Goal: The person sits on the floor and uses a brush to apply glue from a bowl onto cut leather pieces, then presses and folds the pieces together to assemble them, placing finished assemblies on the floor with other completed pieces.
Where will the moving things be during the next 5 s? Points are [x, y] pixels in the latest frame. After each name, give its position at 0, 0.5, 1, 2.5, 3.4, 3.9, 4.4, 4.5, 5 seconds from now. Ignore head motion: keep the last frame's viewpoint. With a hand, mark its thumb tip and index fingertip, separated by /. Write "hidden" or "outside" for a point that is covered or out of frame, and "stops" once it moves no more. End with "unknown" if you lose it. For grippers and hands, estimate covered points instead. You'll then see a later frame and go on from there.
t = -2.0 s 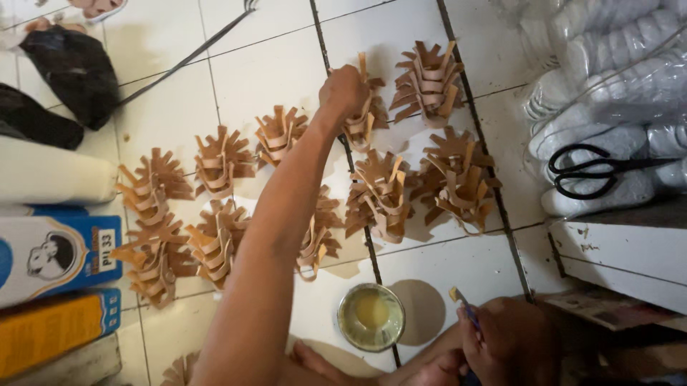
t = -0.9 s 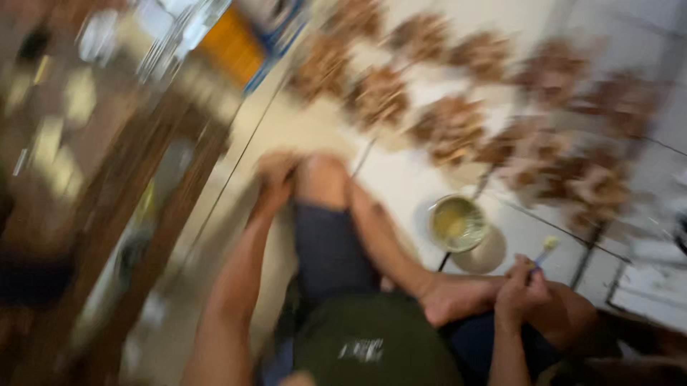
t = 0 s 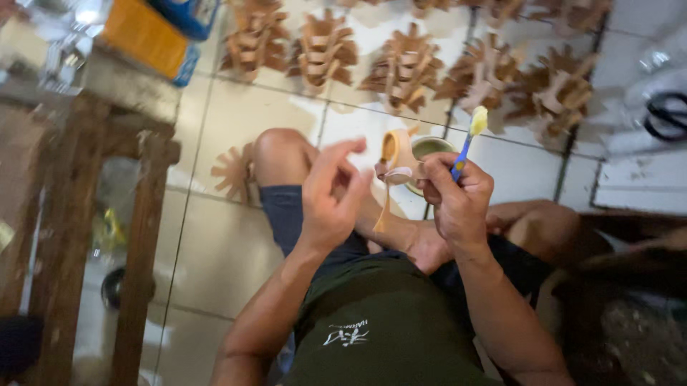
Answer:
blue glue toothbrush: [466, 148] [466, 179] [478, 182] [491, 183] [466, 195] [432, 198] [437, 209] [444, 207] [451, 201]
tan fringed leather sandal upper: [395, 166] [415, 196] [445, 213] [378, 210] [428, 242] [409, 241] [403, 242] [408, 241] [408, 236]
left hand: [373, 176]/[369, 147] [412, 201]/[406, 200] [399, 241]/[427, 228] [361, 190]/[369, 187] [419, 206]/[430, 203] [414, 203]/[408, 208] [408, 216]/[415, 215] [410, 214]/[417, 210] [419, 197]/[419, 200]
right hand: [430, 163]/[425, 160] [438, 187]/[433, 185] [456, 201]/[453, 199] [513, 199]/[514, 201] [433, 201]/[443, 206] [413, 222]/[420, 207] [435, 218]/[434, 211] [435, 214]/[434, 206] [429, 217]/[435, 204]

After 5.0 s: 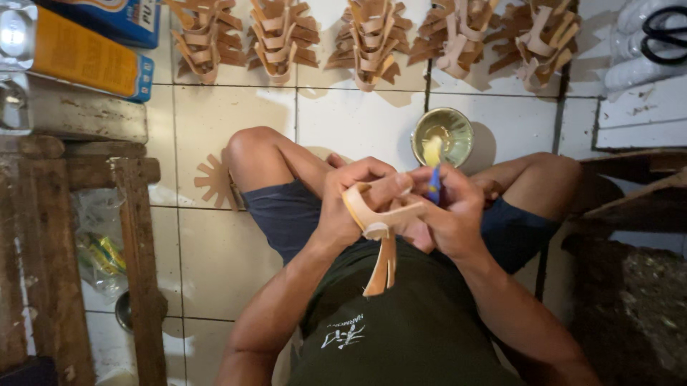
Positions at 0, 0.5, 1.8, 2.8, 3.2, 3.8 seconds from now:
blue glue toothbrush: [435, 174] [423, 173] [462, 162] [455, 154] [445, 180] [464, 191]
tan fringed leather sandal upper: [381, 228] [366, 226] [403, 207] [390, 229] [387, 226] [379, 217]
left hand: [396, 178]/[398, 180] [369, 176]/[379, 169] [393, 221]/[396, 201] [379, 236]/[395, 210] [384, 247]/[402, 208] [376, 218]/[392, 203]
right hand: [414, 194]/[418, 179] [448, 190]/[440, 170] [437, 193]/[434, 190] [478, 173]/[475, 158] [476, 193]/[469, 178] [482, 194]/[471, 187]

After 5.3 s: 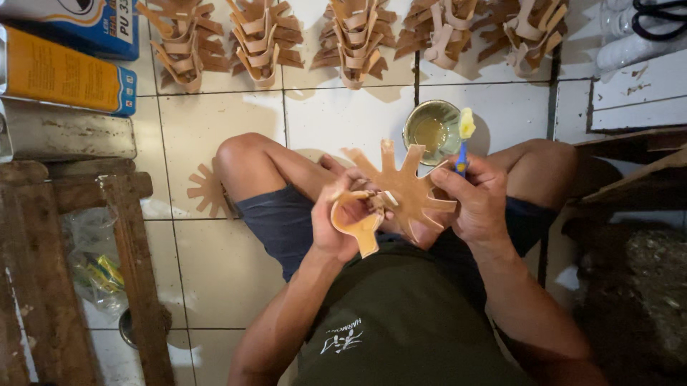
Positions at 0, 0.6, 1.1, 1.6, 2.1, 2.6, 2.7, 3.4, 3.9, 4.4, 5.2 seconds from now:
blue glue toothbrush: [463, 150] [417, 141] [405, 154] [397, 164] [391, 162] [384, 161] [398, 149] [421, 146] [461, 126] [456, 104] [431, 135]
tan fringed leather sandal upper: [392, 198] [381, 202] [360, 194] [362, 192] [373, 195] [376, 197] [376, 198] [246, 187] [262, 188] [289, 175] [310, 180]
round metal glue bowl: [434, 131] [434, 131] [434, 131] [434, 131] [434, 131] [434, 131] [434, 131] [434, 131] [434, 131] [413, 129] [402, 130]
left hand: [337, 185]/[362, 178] [384, 209]/[392, 201] [359, 193]/[365, 189] [362, 191]/[369, 185] [368, 193]/[373, 201] [371, 195]/[380, 190] [371, 197]/[380, 191] [253, 195]/[261, 184] [270, 192]/[269, 176] [296, 180]/[290, 174] [320, 186]/[321, 169]
right hand: [441, 173]/[439, 170] [424, 155]/[413, 165] [413, 166]/[411, 155] [407, 176]/[404, 167] [405, 178]/[399, 167] [407, 177]/[403, 165] [415, 169]/[411, 160] [429, 153]/[428, 142] [461, 129]/[464, 123] [447, 108]/[444, 111] [459, 148]/[461, 141]

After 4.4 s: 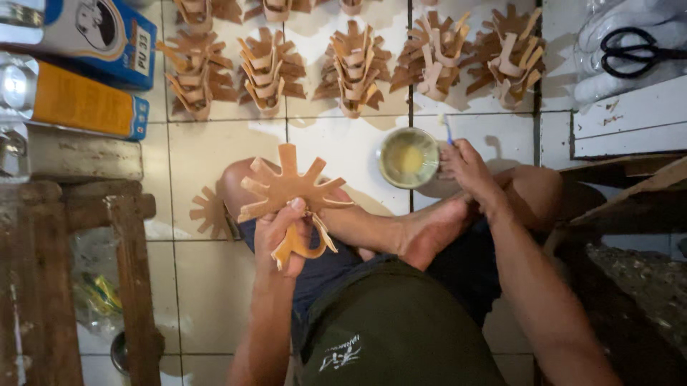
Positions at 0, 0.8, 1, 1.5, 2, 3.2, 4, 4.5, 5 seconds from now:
blue glue toothbrush: [449, 135] [426, 163] [519, 149] [419, 180] [430, 181] [454, 158] [470, 160] [437, 202] [465, 161]
tan fringed leather sandal upper: [292, 199] [312, 204] [329, 199] [348, 224] [360, 233] [345, 211] [334, 197] [336, 188] [334, 197]
left hand: [298, 204]/[293, 199] [322, 210]/[323, 193] [344, 206]/[345, 192] [363, 238]/[372, 202] [369, 248]/[381, 209] [353, 213]/[358, 177] [349, 201]/[356, 182] [342, 183]/[370, 190] [348, 205]/[367, 193]
right hand: [440, 138]/[437, 141] [453, 176]/[454, 169] [527, 162]/[525, 152] [443, 190]/[436, 173] [457, 190]/[451, 173] [461, 177]/[459, 157] [475, 182]/[471, 166] [454, 206]/[451, 187] [470, 180]/[468, 165]

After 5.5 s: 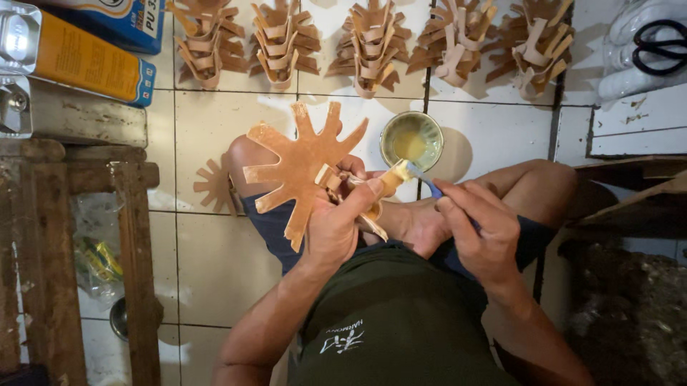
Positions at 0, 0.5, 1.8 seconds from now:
blue glue toothbrush: [429, 186] [434, 176] [387, 216]
tan fringed leather sandal upper: [320, 174] [320, 175] [349, 159]
left hand: [373, 186]/[360, 172] [372, 184]/[355, 160] [362, 160]/[381, 155]
right hand: [445, 201]/[442, 183] [460, 195]/[456, 178] [385, 219]/[382, 190]

